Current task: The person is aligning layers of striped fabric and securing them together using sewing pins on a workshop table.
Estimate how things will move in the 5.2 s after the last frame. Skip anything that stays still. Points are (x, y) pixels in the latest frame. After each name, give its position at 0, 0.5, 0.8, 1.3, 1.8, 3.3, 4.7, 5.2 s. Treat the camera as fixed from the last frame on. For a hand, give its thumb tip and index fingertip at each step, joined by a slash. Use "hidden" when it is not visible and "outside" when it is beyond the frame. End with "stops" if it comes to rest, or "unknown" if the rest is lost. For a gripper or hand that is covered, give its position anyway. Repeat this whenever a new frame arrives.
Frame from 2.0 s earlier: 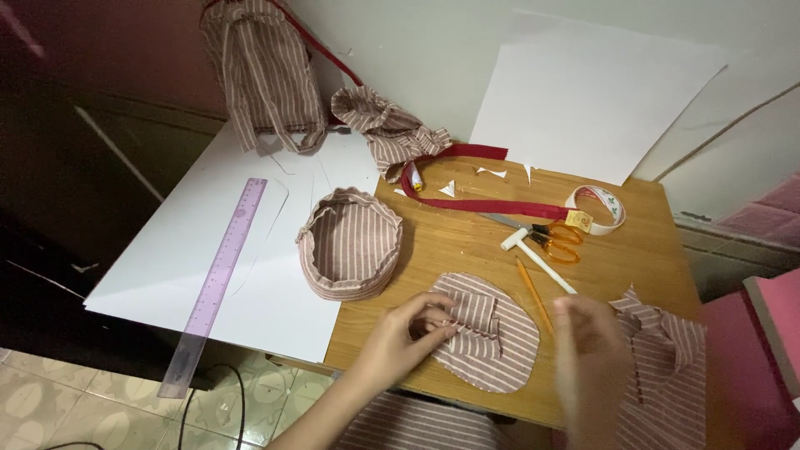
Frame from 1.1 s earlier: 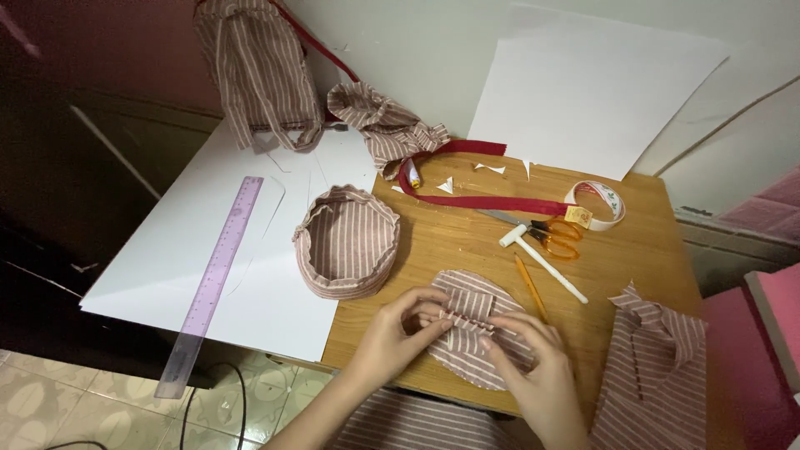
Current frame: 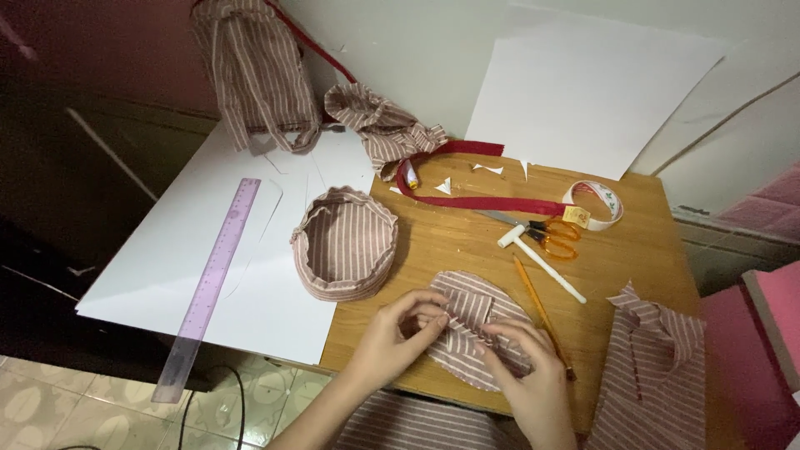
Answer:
left hand: (443, 326)/(450, 303) (441, 324)/(448, 303) (443, 326)/(448, 301) (441, 325)/(443, 306) (445, 327)/(445, 310) (449, 329)/(456, 318) (442, 326)/(448, 297) (433, 314)/(438, 291)
right hand: (478, 352)/(481, 329) (476, 353)/(480, 328) (478, 344)/(478, 327) (485, 328)/(484, 316) (485, 329)/(482, 321) (473, 339)/(469, 330) (477, 337)/(477, 320) (472, 354)/(491, 332)

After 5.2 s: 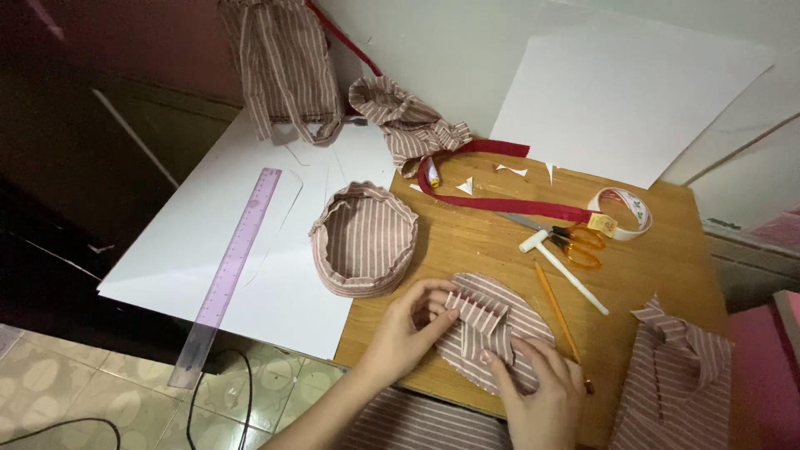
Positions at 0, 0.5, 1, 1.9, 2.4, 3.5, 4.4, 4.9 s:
narrow striped fabric strip: (481, 324) (481, 331) (473, 354) (465, 346) (466, 344) (474, 330) (478, 320) (478, 320)
large ragged striped fabric scrap: (678, 381) (678, 381) (678, 381) (657, 405) (736, 374) (702, 395) stops
left hand: (451, 318)/(457, 295) (452, 316)/(455, 290) (448, 304)/(446, 279) (440, 297)/(432, 278) (440, 298)/(433, 277) (480, 309)/(482, 279) outside outside
right hand: (489, 361)/(510, 340) (503, 371)/(507, 361) (531, 407)/(524, 417) (686, 356)/(683, 355) outside outside outside outside

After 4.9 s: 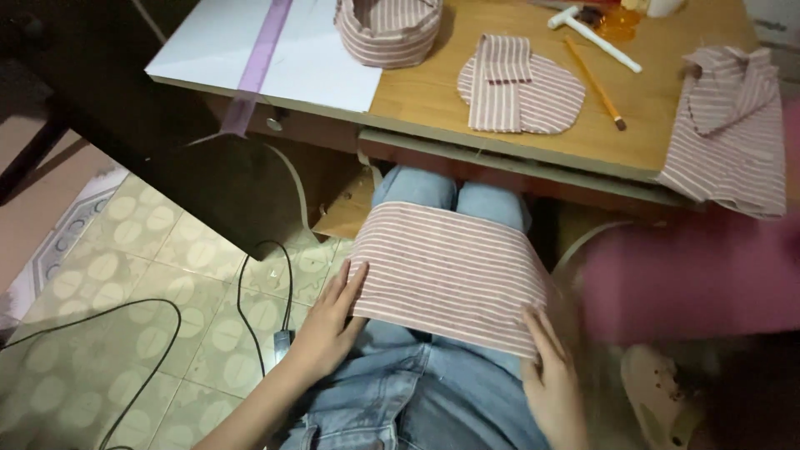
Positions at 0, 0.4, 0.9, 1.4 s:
wooden desk drawer: (525, 172) (525, 172) (521, 174) (516, 205)
right hand: (525, 358)/(527, 300) (526, 182)/(515, 199) (539, 182)/(532, 198) (532, 247)/(516, 249)

